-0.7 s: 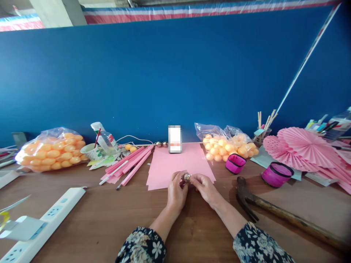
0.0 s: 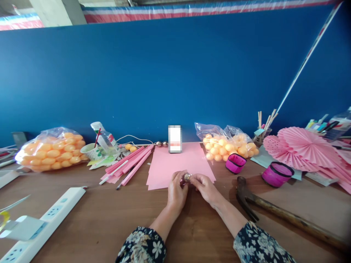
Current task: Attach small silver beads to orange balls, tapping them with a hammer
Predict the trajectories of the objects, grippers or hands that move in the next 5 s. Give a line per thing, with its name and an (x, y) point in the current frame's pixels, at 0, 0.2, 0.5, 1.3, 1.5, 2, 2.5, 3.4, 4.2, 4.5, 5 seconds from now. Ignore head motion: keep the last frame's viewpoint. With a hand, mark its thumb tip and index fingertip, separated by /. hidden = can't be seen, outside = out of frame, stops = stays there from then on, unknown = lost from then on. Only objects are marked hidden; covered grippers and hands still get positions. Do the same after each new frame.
right hand: (190, 177)/(189, 183) (190, 177)/(188, 182) (191, 177)/(189, 182) (191, 177)/(190, 181) (191, 177)/(190, 182) (191, 177)/(189, 182) (190, 177)/(190, 182) (193, 177)/(194, 179) (196, 173)/(193, 172) (195, 174)/(195, 176) (195, 175)/(195, 176)

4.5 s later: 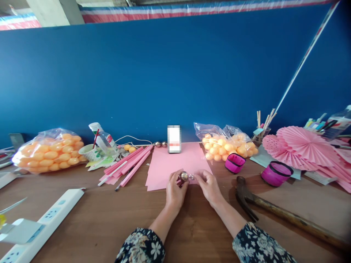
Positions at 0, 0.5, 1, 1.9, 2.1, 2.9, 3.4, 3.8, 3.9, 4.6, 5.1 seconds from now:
right hand: (195, 174)/(194, 176) (195, 175)/(194, 176) (191, 178)/(190, 179) (191, 178)/(188, 180) (190, 178)/(188, 181) (194, 176)/(192, 178) stops

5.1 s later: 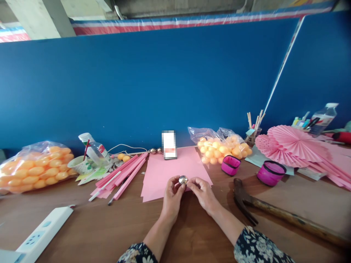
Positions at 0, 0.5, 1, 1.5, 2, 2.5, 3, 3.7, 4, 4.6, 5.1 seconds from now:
right hand: (189, 182)/(188, 185) (189, 183)/(187, 186) (188, 183)/(188, 187) (189, 182)/(188, 186) (189, 182)/(187, 187) (189, 182)/(188, 187) (189, 182)/(188, 187) (191, 181)/(191, 184) (187, 186)/(187, 180) (187, 189)/(187, 177) (270, 215)/(257, 196)

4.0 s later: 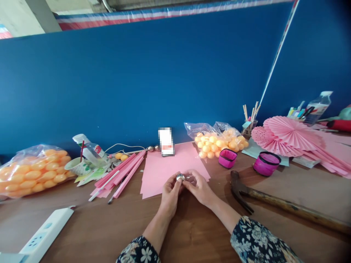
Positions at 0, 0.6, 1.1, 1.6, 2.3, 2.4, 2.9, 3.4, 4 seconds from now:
shiny silver-studded ball: (180, 178) (180, 177) (178, 179) (182, 183) (182, 185) (182, 184) (182, 182) stops
wooden-handled claw hammer: (272, 201) (272, 201) (272, 201) (256, 205) (221, 214) (221, 214) (223, 209) (222, 211) (219, 210)
left hand: (180, 178)/(181, 172) (176, 176)/(180, 171) (185, 182)/(179, 170) (189, 188)/(182, 176) (191, 191)/(187, 180) (192, 191)/(186, 180) (189, 188)/(183, 175) (187, 188)/(184, 175) (182, 184)/(183, 173)
right hand: (184, 181)/(184, 176) (184, 184)/(183, 172) (265, 203)/(253, 187) unknown

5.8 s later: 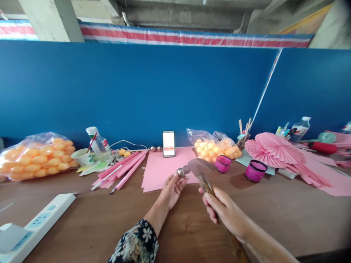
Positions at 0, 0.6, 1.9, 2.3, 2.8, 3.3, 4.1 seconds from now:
wooden-handled claw hammer: (212, 197) (209, 199) (212, 199) (222, 198) (243, 201) (244, 201) (241, 200)
left hand: (178, 174)/(180, 173) (179, 175)/(181, 173) (176, 174)/(181, 174) (174, 173)/(179, 173) (173, 172)/(177, 174) (174, 173)/(178, 172) (184, 179)/(184, 172)
right hand: (204, 193)/(201, 193) (204, 193)/(201, 195) (204, 192)/(199, 193) (215, 192)/(213, 198) (235, 199)/(231, 192) (236, 199)/(233, 192) (189, 183)/(188, 175)

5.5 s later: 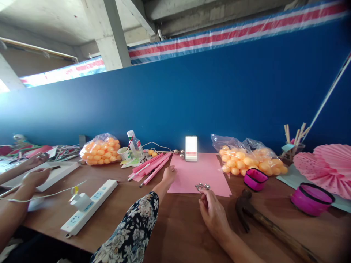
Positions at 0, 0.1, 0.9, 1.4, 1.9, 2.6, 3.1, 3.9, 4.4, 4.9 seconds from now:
white charging cable: (153, 142) (153, 142) (153, 142) (153, 142) (153, 142) (153, 142) (149, 146) (150, 127) (146, 123) (140, 117)
left hand: (177, 168)/(176, 166) (178, 172)/(177, 169) (185, 184)/(183, 177) (184, 189)/(182, 186) (178, 187)/(177, 185) (156, 149)/(160, 144) (158, 149)/(160, 153) (148, 131)/(144, 133) unknown

